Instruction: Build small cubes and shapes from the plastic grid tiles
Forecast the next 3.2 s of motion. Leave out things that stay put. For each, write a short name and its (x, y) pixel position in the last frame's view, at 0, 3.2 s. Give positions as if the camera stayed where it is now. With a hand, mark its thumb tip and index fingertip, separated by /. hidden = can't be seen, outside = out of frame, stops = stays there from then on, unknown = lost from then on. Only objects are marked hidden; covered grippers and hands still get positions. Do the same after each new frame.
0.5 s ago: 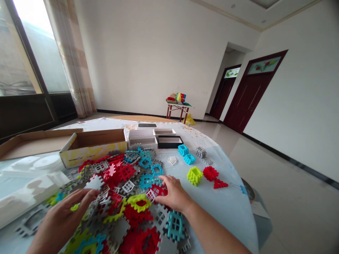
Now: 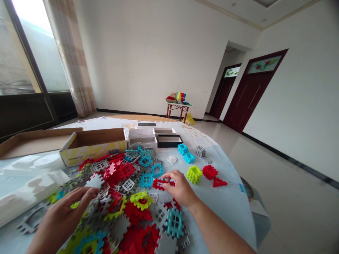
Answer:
red square grid tile: (162, 184) (207, 169)
right hand: (165, 185)/(161, 178) (204, 172)/(209, 162)

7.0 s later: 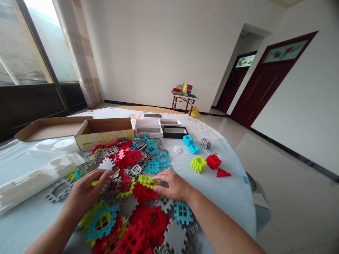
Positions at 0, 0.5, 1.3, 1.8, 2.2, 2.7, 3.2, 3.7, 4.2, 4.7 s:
small white window piece: (160, 183) (164, 175) hidden hidden hidden hidden hidden hidden hidden hidden
lime green open frame tile: (148, 181) (148, 181) (148, 181) (151, 177) (163, 172) (161, 184) (163, 180) (175, 165) (200, 160) (201, 159)
lime green window grid tile: hidden hidden hidden (148, 179) (160, 175) (157, 190) (161, 180) stops
right hand: (155, 189)/(150, 180) (164, 177)/(164, 174) (165, 164)/(162, 160) (155, 181)/(150, 178) (166, 168)/(161, 166) (164, 174)/(159, 168) (163, 177)/(161, 173) (172, 175)/(173, 157) (198, 160)/(202, 151) (199, 159)/(202, 151)

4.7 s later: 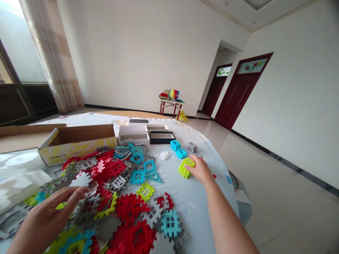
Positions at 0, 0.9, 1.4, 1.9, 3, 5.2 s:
lime green open frame tile: (188, 164) (198, 178) (192, 178) (188, 176) (182, 180) (184, 181)
blue square grid tile: (137, 177) (137, 177) (137, 177) (137, 177) (137, 177) (181, 151)
right hand: (187, 165)/(189, 156) (196, 182)/(197, 170) (188, 180)/(193, 163) (185, 176)/(191, 162) (181, 172)/(186, 160) (181, 153)/(184, 148)

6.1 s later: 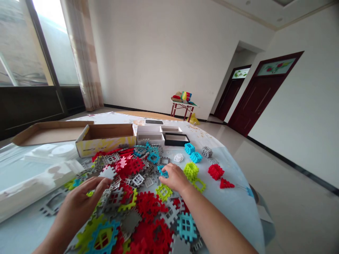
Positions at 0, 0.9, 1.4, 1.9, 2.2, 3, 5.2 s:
blue open frame tile: (163, 171) (162, 185) (197, 149) (195, 155) stops
grey open frame tile: (165, 161) (165, 161) (165, 161) (165, 161) (165, 161) (167, 160) (207, 151)
left hand: (110, 186)/(110, 184) (107, 184)/(107, 183) (105, 186)/(106, 183) stops
right hand: (162, 177)/(162, 173) (160, 193)/(161, 178) (196, 151)/(199, 146) (194, 155)/(199, 149) (194, 159)/(198, 151) (169, 163)/(164, 159) (206, 150)/(210, 144)

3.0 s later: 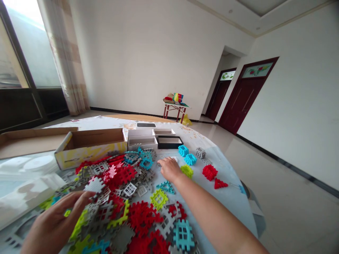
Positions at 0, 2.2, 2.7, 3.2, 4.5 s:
grey open frame tile: (160, 164) (200, 152) (201, 153) hidden (201, 151)
right hand: (163, 168)/(158, 164) (199, 152)/(203, 145) (198, 153)/(202, 146) (190, 146)/(191, 139) (163, 181)/(159, 179)

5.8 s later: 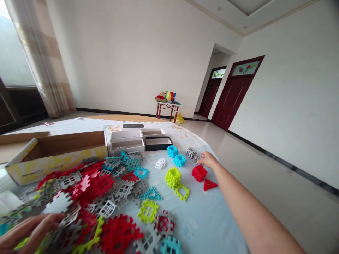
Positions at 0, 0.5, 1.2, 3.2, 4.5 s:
blue triangle tile: (151, 194) (151, 194) (148, 195) (149, 192) (162, 176)
right hand: (198, 162)/(200, 154) (192, 157)/(193, 150) (152, 194)/(144, 186) (155, 199)/(149, 187) (165, 183)/(162, 174)

